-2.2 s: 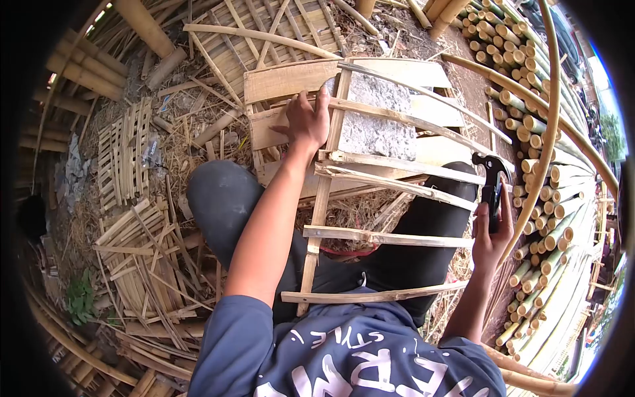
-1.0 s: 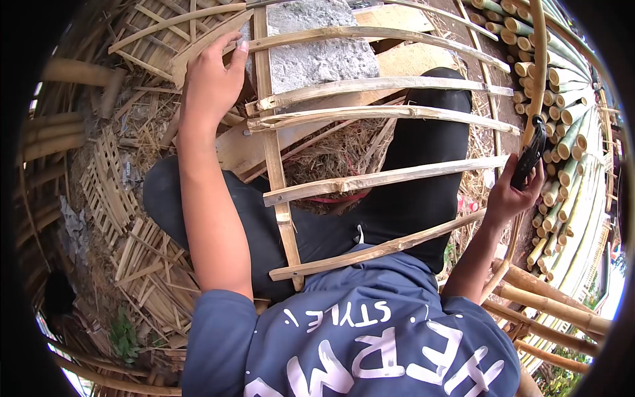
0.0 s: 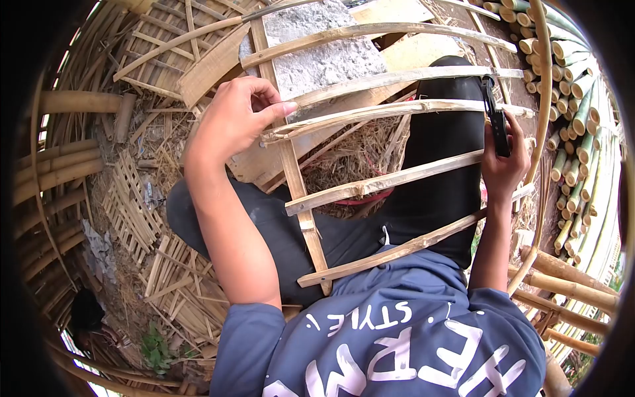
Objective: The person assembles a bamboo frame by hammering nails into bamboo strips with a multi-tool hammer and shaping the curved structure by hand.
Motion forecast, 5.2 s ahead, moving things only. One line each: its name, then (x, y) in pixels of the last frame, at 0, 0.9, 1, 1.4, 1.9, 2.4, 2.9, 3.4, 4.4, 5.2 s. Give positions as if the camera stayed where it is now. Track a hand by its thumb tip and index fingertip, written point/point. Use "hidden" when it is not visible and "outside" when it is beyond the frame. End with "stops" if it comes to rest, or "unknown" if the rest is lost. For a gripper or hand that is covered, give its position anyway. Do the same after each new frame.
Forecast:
black claw hammer: (496, 117) (490, 119) (490, 118) (489, 117) (487, 118) stops
left hand: (291, 108)/(273, 110) (286, 107)/(272, 86) (285, 106)/(271, 87) (286, 105)/(268, 88) (288, 105)/(265, 86) (285, 101)/(262, 93) (284, 94)/(263, 93) (277, 82)/(260, 93) stops

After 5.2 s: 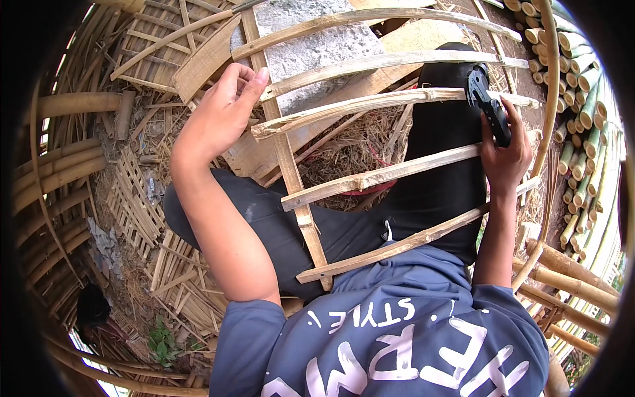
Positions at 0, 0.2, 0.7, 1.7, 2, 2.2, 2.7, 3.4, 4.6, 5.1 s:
black claw hammer: (490, 106) (490, 106) (491, 106) (502, 110) (554, 121) (557, 128) (554, 145) (549, 142) (544, 141) (541, 141)
curved bamboo slat frame: (375, 102) (375, 103) (379, 101) (382, 101) (384, 99) (388, 98) (403, 98) (395, 100) stops
left hand: (266, 71)/(252, 85) (265, 69)/(252, 87) (255, 58)/(245, 79) (278, 69)/(253, 95) (283, 76)/(250, 90) (280, 72)/(238, 79) (275, 57)/(237, 74) (249, 63)/(247, 107) (275, 71)/(259, 105) (273, 71)/(261, 105)
right hand: (487, 116)/(503, 97) (487, 117)/(502, 97) (488, 117)/(503, 97) (495, 118)/(512, 101) (551, 126)/(559, 111) (553, 132)/(556, 127) (546, 143)/(547, 142) (540, 141)/(542, 140) (535, 141)/(537, 141) (533, 141)/(535, 140)

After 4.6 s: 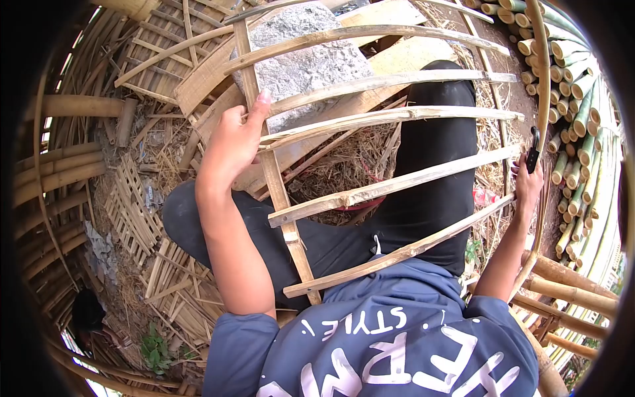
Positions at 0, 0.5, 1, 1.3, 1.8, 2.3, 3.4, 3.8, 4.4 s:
black claw hammer: (533, 152) (530, 152) (530, 152) (528, 151) (527, 151) (528, 153) (534, 158) (541, 163) (591, 82)
curved bamboo slat frame: (380, 118) (379, 117) (377, 118) (374, 117) (370, 118) (374, 116) (385, 121) (387, 115) (335, 62)
left hand: (268, 92)/(254, 122) (266, 92)/(256, 122) (257, 84)/(252, 123) (219, 80)/(244, 92) (222, 76)/(245, 125) (234, 74)/(244, 124) (277, 81)/(275, 94) (270, 76)/(280, 86) (151, 113)/(179, 113)
right hand: (524, 153)/(526, 152) (522, 153)/(525, 152) (521, 152)/(524, 152) (519, 151)/(523, 150) (518, 152)/(520, 152) (519, 152)/(516, 157) (523, 157)/(521, 157) (536, 162)/(530, 149) unknown

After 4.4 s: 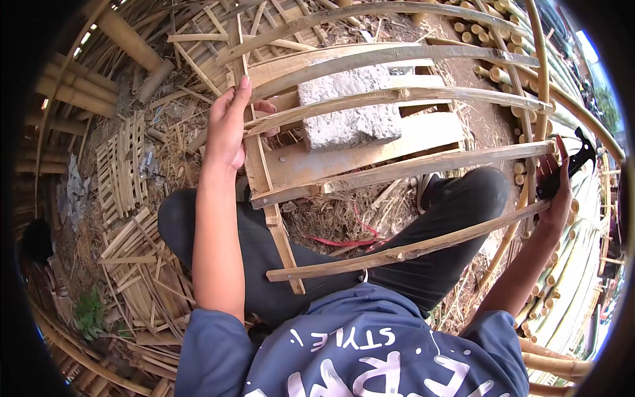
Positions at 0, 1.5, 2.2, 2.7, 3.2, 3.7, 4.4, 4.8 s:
black claw hammer: (566, 167) (485, 132) (486, 131) (485, 129) (485, 130) (494, 131) (502, 150) (507, 151)
curved bamboo slat frame: (397, 114) (352, 124) (350, 120) (350, 116) (354, 118) (357, 114) (364, 110) (364, 110)
left hand: (244, 77)/(260, 92) (255, 90)/(262, 98) (258, 88)/(260, 101) (244, 81)/(259, 99) (185, 88)/(197, 95) (197, 85)/(207, 93) (233, 84)/(220, 78) (445, 191)/(441, 150)
right hand: (566, 157)/(556, 139) (480, 125)/(473, 121) (478, 126)/(467, 130) (479, 128)/(470, 129) (478, 128)/(472, 129) (487, 129)/(478, 125) (500, 138)/(492, 135) (509, 139)/(501, 134)

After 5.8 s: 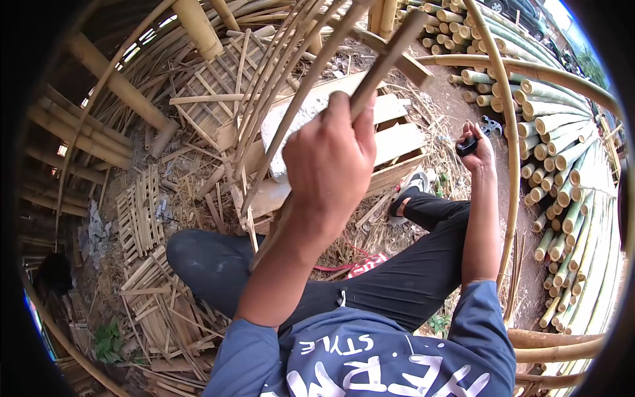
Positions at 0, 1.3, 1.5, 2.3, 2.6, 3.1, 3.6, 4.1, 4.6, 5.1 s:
black claw hammer: (476, 138) (482, 73) (470, 78) (432, 59) (426, 62) (433, 66) stops
curved bamboo slat frame: (298, 89) (280, 62) (287, 66) (283, 63) (288, 69) (293, 74) (289, 79) stops
left hand: (374, 99)/(352, 121) (38, 129)/(64, 144) (72, 99)/(94, 117) (85, 81)/(109, 84) (113, 87)/(123, 79) (140, 94)/(143, 86) (154, 84)/(148, 75) stops
right hand: (475, 124)/(468, 122) (457, 60)/(447, 51) (453, 66)/(434, 61) (401, 51)/(399, 50) (398, 54)/(397, 54) (404, 58)/(402, 56) (408, 60)/(405, 58) unknown

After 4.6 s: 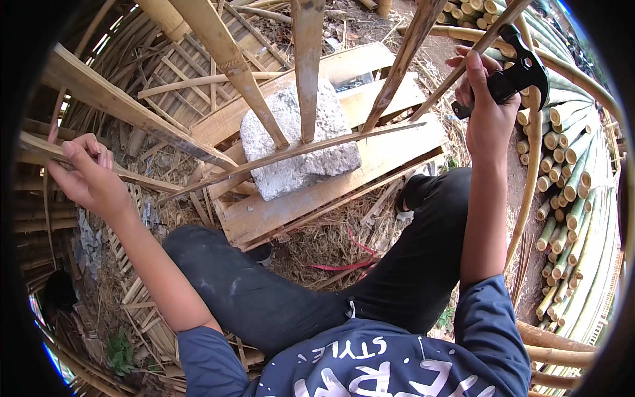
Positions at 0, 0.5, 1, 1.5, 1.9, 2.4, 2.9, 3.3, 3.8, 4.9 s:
black claw hammer: (510, 79) (508, 79) (506, 78) (495, 70) stops
curved bamboo slat frame: (273, 67) (271, 68) (267, 69) outside outside outside outside outside outside outside
right hand: (470, 57)/(458, 49) (469, 55)/(457, 48) (467, 56)/(454, 50) (455, 51)/(448, 51) (456, 54)/(447, 52) (456, 53)/(449, 53) (457, 54)/(448, 55) (457, 54)/(448, 53) (453, 54)/(448, 54) (454, 51)/(443, 50)

